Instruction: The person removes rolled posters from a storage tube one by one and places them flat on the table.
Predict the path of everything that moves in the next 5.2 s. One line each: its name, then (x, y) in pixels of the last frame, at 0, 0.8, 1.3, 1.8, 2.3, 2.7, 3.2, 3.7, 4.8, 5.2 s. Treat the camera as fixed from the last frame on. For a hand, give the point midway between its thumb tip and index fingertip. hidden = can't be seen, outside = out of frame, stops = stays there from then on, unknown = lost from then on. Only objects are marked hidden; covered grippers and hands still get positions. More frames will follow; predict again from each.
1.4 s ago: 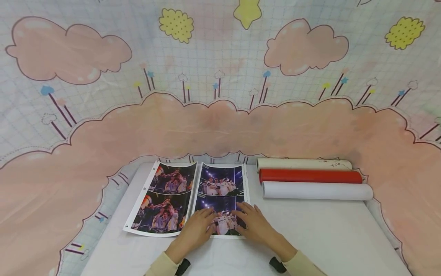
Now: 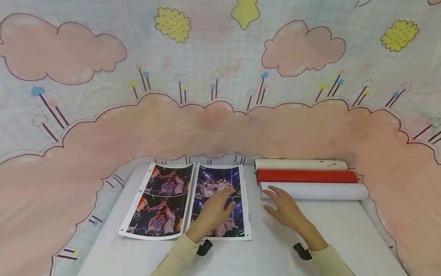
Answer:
cream tube with floral print: (301, 164) (301, 164) (301, 164) (301, 164) (300, 165) (301, 167) (303, 170) (303, 170) (313, 163) (316, 164)
red tube: (307, 176) (307, 176) (307, 176) (307, 176) (307, 176) (308, 179) (309, 183) stops
white tube: (314, 191) (314, 191) (314, 191) (314, 191) (314, 191) (315, 193) (317, 198) stops
left hand: (231, 196) (237, 179) (240, 172) (247, 173) (249, 170) (249, 170) (252, 173) (253, 170) (267, 158) (264, 164)
right hand: (259, 199) (269, 186) (272, 173) (269, 167) (267, 166) (268, 171) (270, 177) (269, 173) (289, 161) (290, 163)

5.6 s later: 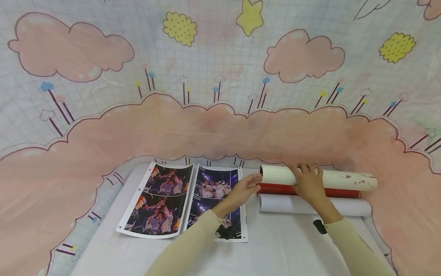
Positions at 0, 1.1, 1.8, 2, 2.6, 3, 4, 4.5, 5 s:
cream tube with floral print: (318, 178) (299, 216) (284, 221) (282, 221) (282, 220) (283, 220) (288, 219) (294, 219) (303, 221)
World Champions poster: hidden hidden hidden hidden (222, 213) (222, 212) (215, 205) (220, 206) (219, 205)
left hand: (256, 180) (232, 209) (222, 216) (223, 215) (223, 216) (221, 213) (201, 204) (189, 202) (174, 198)
right hand: (284, 175) (264, 208) (250, 217) (248, 217) (250, 216) (250, 216) (252, 214) (257, 213) (266, 214)

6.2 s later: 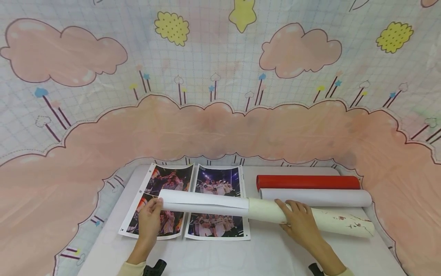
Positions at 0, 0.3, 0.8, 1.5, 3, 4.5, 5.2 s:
cream tube with floral print: (311, 219) (314, 219) (319, 225) (323, 217) (313, 193) stops
red tube: (309, 182) (309, 182) (309, 182) (309, 182) (300, 166) stops
white tube: (316, 198) (316, 198) (316, 198) (316, 198) (307, 178) stops
World Champions poster: (209, 203) (201, 203) (193, 193) (198, 193) (198, 192) (226, 199) (231, 201)
left hand: (159, 199) (151, 199) (142, 197) (147, 197) (146, 198) (179, 192) (191, 191)
right hand: (273, 212) (276, 213) (281, 222) (287, 214) (283, 191) (258, 196) (261, 199)

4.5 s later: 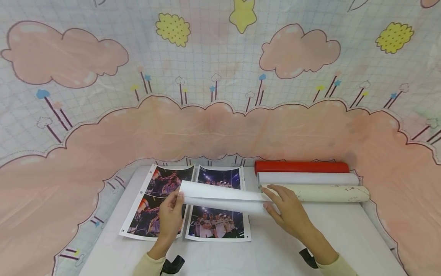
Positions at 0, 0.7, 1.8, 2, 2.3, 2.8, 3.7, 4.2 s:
left hand: (180, 193) (192, 191) (182, 183) (188, 190) (202, 199) (202, 200) (201, 199) (195, 196)
right hand: (258, 197) (261, 200) (263, 200) (260, 200) (254, 203) (253, 207) (247, 204) (251, 197)

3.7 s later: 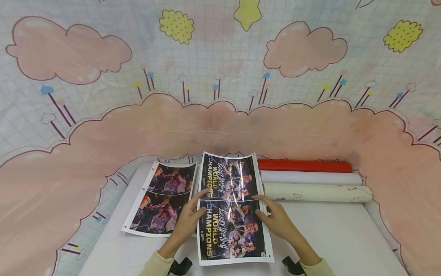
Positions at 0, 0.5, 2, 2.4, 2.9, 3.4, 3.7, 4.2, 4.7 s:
World Champions poster: (232, 202) (230, 199) (228, 190) (221, 175) (224, 182) (235, 193) (243, 195) (257, 204) (270, 213)
left hand: (203, 197) (198, 195) (193, 193) (187, 187) (181, 187) (178, 187) (188, 196) (206, 207) (221, 217)
right hand: (249, 204) (253, 197) (267, 190) (253, 199) (251, 206) (271, 205) (281, 202) (295, 199) (305, 208)

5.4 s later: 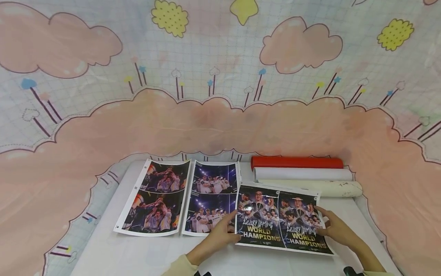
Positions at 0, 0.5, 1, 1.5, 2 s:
World Champions poster: (279, 218) (294, 226) (297, 227) (298, 223) (296, 222)
left hand: (235, 223) (252, 237) (260, 240) (257, 236) (239, 222)
right hand: (309, 218) (320, 222) (324, 221) (323, 219) (316, 206)

